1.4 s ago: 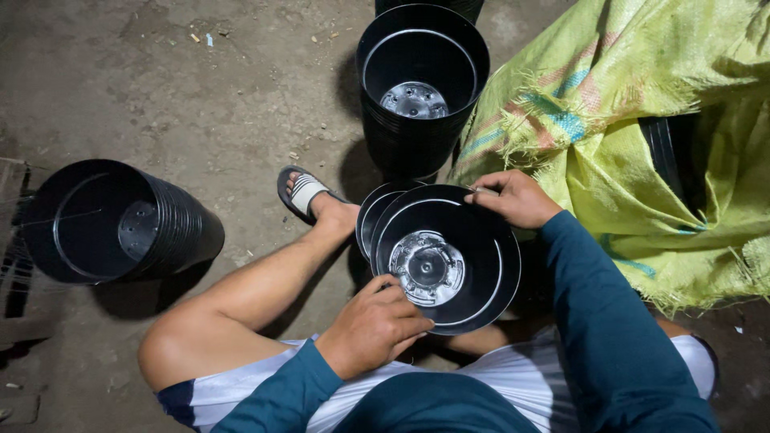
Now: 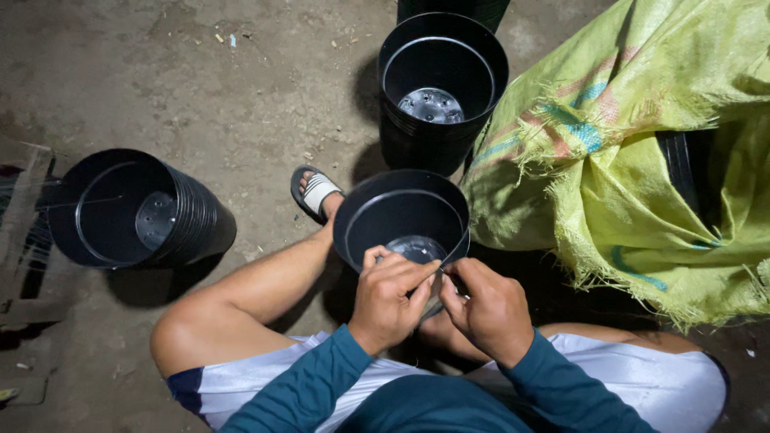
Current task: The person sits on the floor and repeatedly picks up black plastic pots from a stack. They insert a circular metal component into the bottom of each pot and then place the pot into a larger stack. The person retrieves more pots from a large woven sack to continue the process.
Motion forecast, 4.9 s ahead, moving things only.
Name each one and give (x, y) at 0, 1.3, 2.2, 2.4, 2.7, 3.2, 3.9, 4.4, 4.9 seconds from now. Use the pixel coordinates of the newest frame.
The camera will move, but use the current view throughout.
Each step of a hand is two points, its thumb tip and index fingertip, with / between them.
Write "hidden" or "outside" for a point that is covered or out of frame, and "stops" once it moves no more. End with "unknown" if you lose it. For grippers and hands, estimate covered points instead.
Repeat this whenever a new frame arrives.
black plastic pot: (402, 235) (446, 69) stops
black plastic pot: (420, 210) (420, 210) (420, 223) (427, 227) (434, 218) (437, 236) (431, 223) (414, 214) (439, 211)
small metal blade tool: (455, 281) (490, 299) (493, 288) (494, 289) (492, 273) (458, 262) (461, 275) (495, 270) (504, 253)
left hand: (429, 279)/(436, 264) (443, 252)/(431, 239) (429, 284)/(434, 272) (434, 282)/(433, 276) (431, 258)/(434, 247) (431, 256)/(432, 243) (436, 266)/(439, 253) (419, 261)/(424, 249) (448, 302)/(452, 284)
right hand: (441, 280)/(448, 272) (482, 298)/(479, 293) (484, 289)/(483, 281) (484, 287)/(484, 280) (481, 272)/(478, 263) (449, 260)/(453, 246) (445, 268)/(453, 259) (487, 264)/(477, 256) (483, 259)/(488, 250)

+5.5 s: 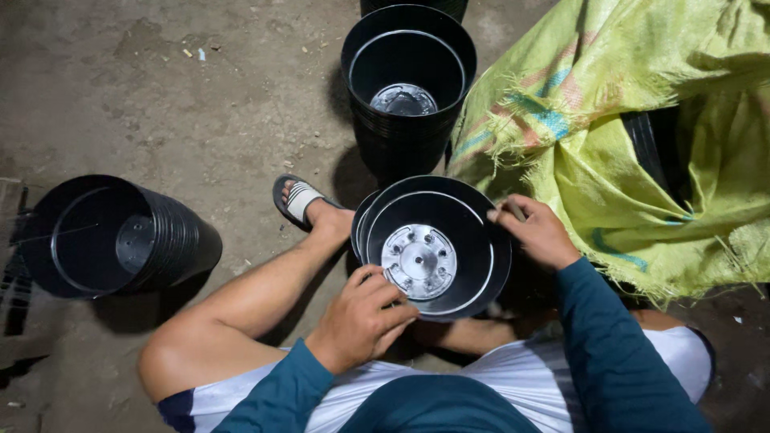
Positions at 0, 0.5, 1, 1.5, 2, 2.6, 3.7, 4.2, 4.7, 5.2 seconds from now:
black plastic pot: (436, 248) (399, 254) (397, 255) (395, 249) (358, 210) (463, 271) (398, 252) (398, 251) (386, 245) (347, 179)
small metal blade tool: (514, 210) (438, 278) (440, 279) (448, 297) hidden hidden (440, 277) (439, 276) (440, 288) (463, 288)
left hand: (407, 321)/(413, 311) (405, 279)/(410, 266) (411, 283)/(415, 269) (425, 299)/(431, 285) (395, 280)/(400, 266) (427, 354)/(431, 324) (413, 277)/(414, 262) (418, 279)/(420, 265) (423, 294)/(427, 280) (380, 271)/(388, 253)
right hand: (498, 215)/(497, 214) (434, 283)/(434, 267) (434, 285)/(436, 269) (435, 294)/(442, 284) (496, 250)/(492, 251) (491, 208)/(487, 206) (432, 279)/(437, 265) (434, 281)/(438, 271) (428, 287)/(439, 281) (511, 289)/(502, 274)

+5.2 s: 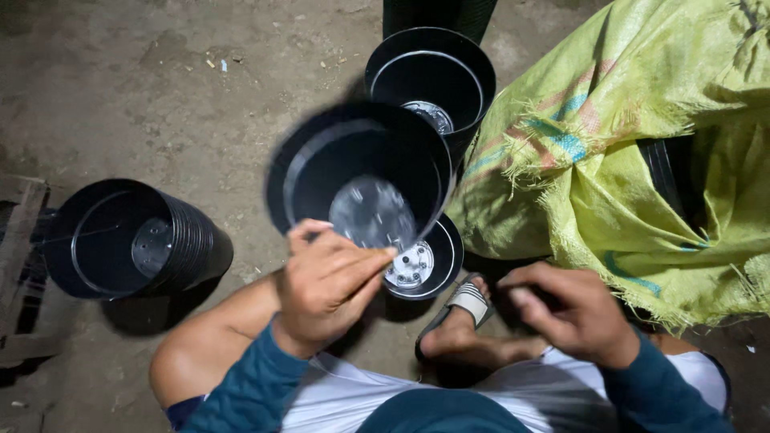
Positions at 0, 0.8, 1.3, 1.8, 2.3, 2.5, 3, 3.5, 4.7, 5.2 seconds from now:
black plastic pot: (360, 180) (423, 81) stops
black plastic pot: (417, 255) (411, 240) (408, 237) (421, 258) (415, 263) (413, 260) (398, 244) (402, 237) (420, 240) (394, 255)
small metal blade tool: (465, 293) (490, 296) (480, 297) (470, 285) (454, 267) (454, 267) (450, 281) (472, 271) (517, 212) (437, 278)
left hand: (388, 270)/(397, 252) (433, 286)/(421, 274) (423, 292)/(421, 291) (428, 254)/(429, 242) (425, 265)/(427, 252) (426, 268)/(428, 255) (425, 277)/(430, 268) (411, 259)/(409, 250) (404, 292)/(405, 283) (409, 269)/(411, 259)
right hand: (514, 293)/(505, 279) (482, 298)/(481, 292) (473, 298)/(470, 297) (465, 270)/(465, 255) (447, 268)/(449, 254) (447, 269)/(450, 256) (438, 276)/(444, 266) (469, 277)/(464, 266) (499, 212)/(505, 226) (428, 280)/(429, 263)

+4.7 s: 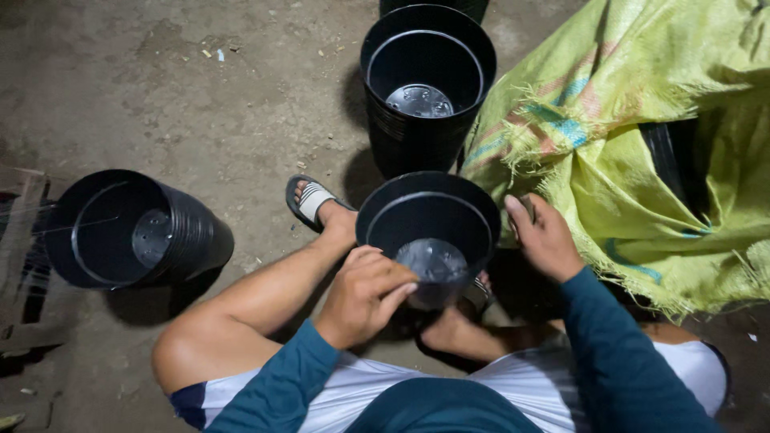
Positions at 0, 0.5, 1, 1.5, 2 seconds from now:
black plastic pot: (427, 237) (403, 252) (401, 253) (395, 239) (402, 246)
small metal blade tool: (525, 207) (444, 275) (448, 278) (447, 282) (471, 285)
left hand: (410, 290)/(412, 281) (416, 267)/(417, 256) (417, 270)/(419, 259) (426, 282)/(430, 265) (417, 288)/(424, 274)
right hand: (506, 207)/(512, 221) (435, 277)/(436, 260) (437, 280)/(436, 265) (433, 281)/(440, 268) (467, 288)/(457, 282)

